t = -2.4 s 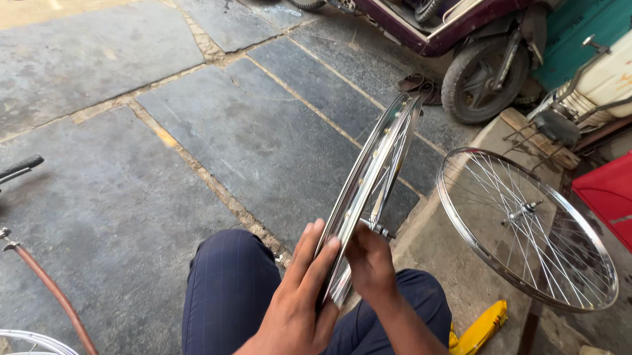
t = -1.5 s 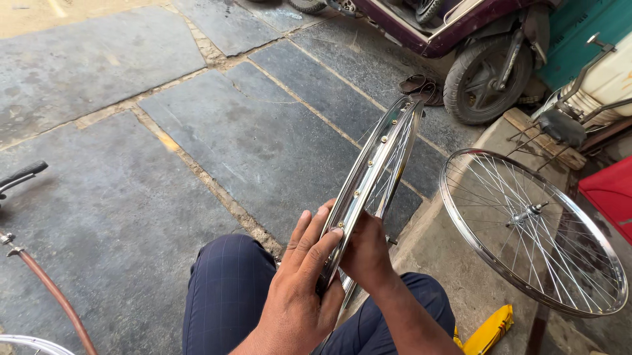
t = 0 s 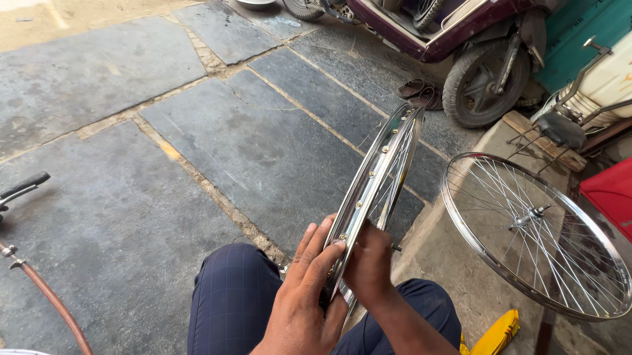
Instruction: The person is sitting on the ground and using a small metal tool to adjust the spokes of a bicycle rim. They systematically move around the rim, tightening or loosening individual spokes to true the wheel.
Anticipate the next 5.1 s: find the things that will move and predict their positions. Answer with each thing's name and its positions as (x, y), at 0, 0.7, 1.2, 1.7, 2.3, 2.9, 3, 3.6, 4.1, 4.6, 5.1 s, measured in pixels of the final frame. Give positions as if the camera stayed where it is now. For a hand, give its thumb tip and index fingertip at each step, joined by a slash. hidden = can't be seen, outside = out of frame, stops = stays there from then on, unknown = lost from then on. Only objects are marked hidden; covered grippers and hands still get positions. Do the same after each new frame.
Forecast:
chrome spoked bicycle wheel: (372, 212) (359, 210) (359, 211) (361, 214) (365, 218) (368, 218) (369, 215) (371, 219) (373, 217) (370, 210) (369, 209)
small metal spoke key: hidden (356, 247) (353, 259) (364, 251) stops
left hand: (333, 296)/(341, 246) (332, 293)/(305, 227) (325, 300)/(305, 233) (329, 305)/(309, 247) (326, 297)/(334, 235) (328, 298)/(339, 232) (328, 299)/(343, 234) (326, 299)/(341, 234) (327, 297)/(339, 236) (330, 293)/(337, 244) (332, 293)/(338, 246)
right hand: (337, 230)/(335, 219) (350, 247)/(339, 228) (335, 267)/(324, 233) (336, 240)/(338, 230) (356, 240)/(348, 230) (342, 242)/(362, 222) (338, 235)/(343, 228) (344, 258)/(347, 231) (353, 261)/(352, 245) (345, 255)/(353, 239) (343, 255)/(357, 230)

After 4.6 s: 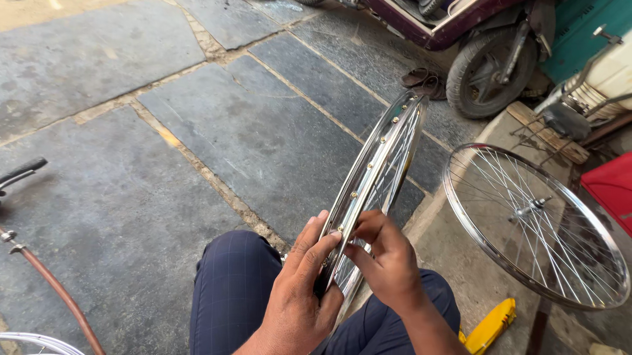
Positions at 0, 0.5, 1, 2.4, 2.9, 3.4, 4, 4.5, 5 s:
chrome spoked bicycle wheel: (370, 202) (369, 202) (373, 201) (361, 211) (372, 207) (360, 219) (353, 211) (355, 210) (362, 207)
left hand: (329, 286)/(336, 237) (331, 286)/(337, 238) (332, 293)/(342, 243) (320, 280)/(328, 214) (328, 277)/(335, 222) (318, 282)/(323, 226) (313, 285)/(321, 226) (313, 285)/(323, 229) (321, 288)/(328, 232)
right hand: (344, 248)/(353, 231) (342, 247)/(356, 222) (343, 260)/(344, 225) (345, 217)/(340, 208) (335, 220)/(332, 204) (329, 224)/(327, 208) (327, 235)/(328, 214) (325, 239)/(324, 213) (331, 232)/(328, 214)

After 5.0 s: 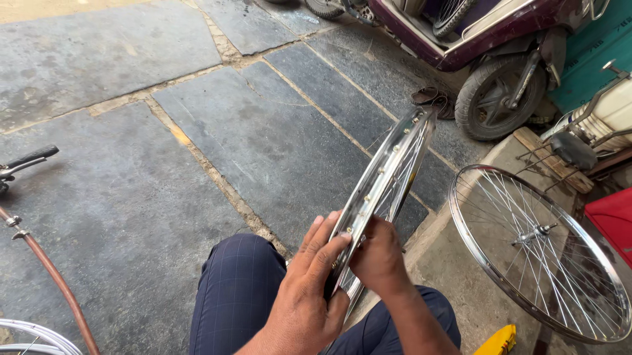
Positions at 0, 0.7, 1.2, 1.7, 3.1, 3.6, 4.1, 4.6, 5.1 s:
left hand: (334, 290)/(345, 234) (332, 289)/(341, 234) (328, 289)/(341, 235) (334, 287)/(331, 221) (325, 289)/(319, 222) (328, 293)/(321, 225) (328, 291)/(340, 237) (325, 295)/(335, 240) (324, 298)/(336, 241)
right hand: (344, 236)/(343, 217) (350, 244)/(337, 218) (350, 235)/(355, 216) (351, 238)/(347, 212) (348, 241)/(346, 220) (345, 244)/(334, 214) (343, 236)/(352, 223) (335, 244)/(342, 236) (341, 231)/(349, 218)

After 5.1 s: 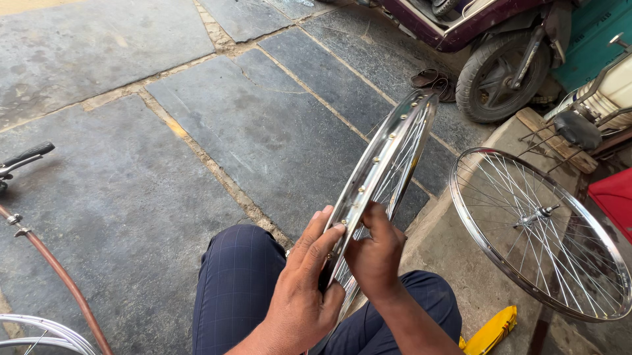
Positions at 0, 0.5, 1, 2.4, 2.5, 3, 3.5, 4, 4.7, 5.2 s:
chrome spoked bicycle wheel: (375, 205) (378, 199) (379, 200) (390, 211) (385, 210) (389, 203) (401, 200) (399, 200) (392, 194) (392, 190)
left hand: (328, 287)/(339, 230) (335, 281)/(324, 215) (335, 282)/(320, 212) (340, 277)/(341, 253) (339, 272)/(342, 248) (340, 272)/(351, 221) (357, 268)/(360, 226) (352, 273)/(360, 223) (346, 272)/(354, 217) (356, 276)/(362, 218)
right hand: (345, 220)/(353, 207) (357, 235)/(344, 218) (355, 227)/(344, 217) (359, 243)/(371, 230) (362, 246)/(366, 235) (352, 223)/(374, 205) (356, 219)/(374, 210) (361, 223)/(367, 206) (361, 217)/(384, 204) (364, 212)/(388, 198)

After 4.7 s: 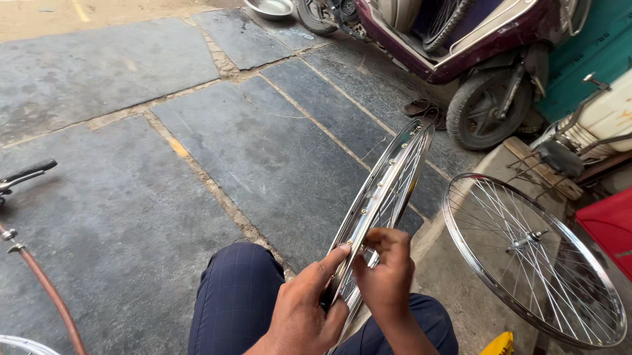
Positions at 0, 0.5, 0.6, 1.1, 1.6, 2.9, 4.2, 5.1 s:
left hand: (336, 299)/(343, 244) (346, 303)/(352, 245) (346, 304)/(353, 246) (350, 307)/(357, 252) (349, 307)/(358, 250) (340, 305)/(350, 245) (340, 309)/(350, 248) (344, 301)/(357, 242)
right hand: (351, 243)/(373, 230) (354, 238)/(376, 225) (350, 237)/(359, 221) (356, 236)/(366, 220) (368, 236)/(375, 230) (358, 258)/(351, 236) (354, 261)/(353, 234) (372, 254)/(370, 241)

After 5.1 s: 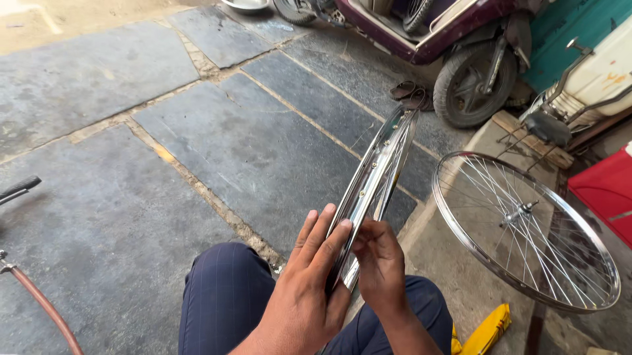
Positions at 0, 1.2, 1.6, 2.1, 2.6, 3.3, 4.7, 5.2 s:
left hand: (333, 286)/(342, 226) (332, 283)/(335, 233) (325, 279)/(333, 231) (324, 285)/(334, 234) (325, 286)/(335, 237) (327, 287)/(333, 235) (317, 301)/(316, 250) (324, 293)/(336, 233)
right hand: (361, 238)/(359, 224) (339, 236)/(354, 222) (337, 238)/(324, 218) (339, 239)/(339, 221) (340, 244)/(328, 220) (333, 218)/(328, 206) (340, 255)/(347, 244) (347, 252)/(350, 241)

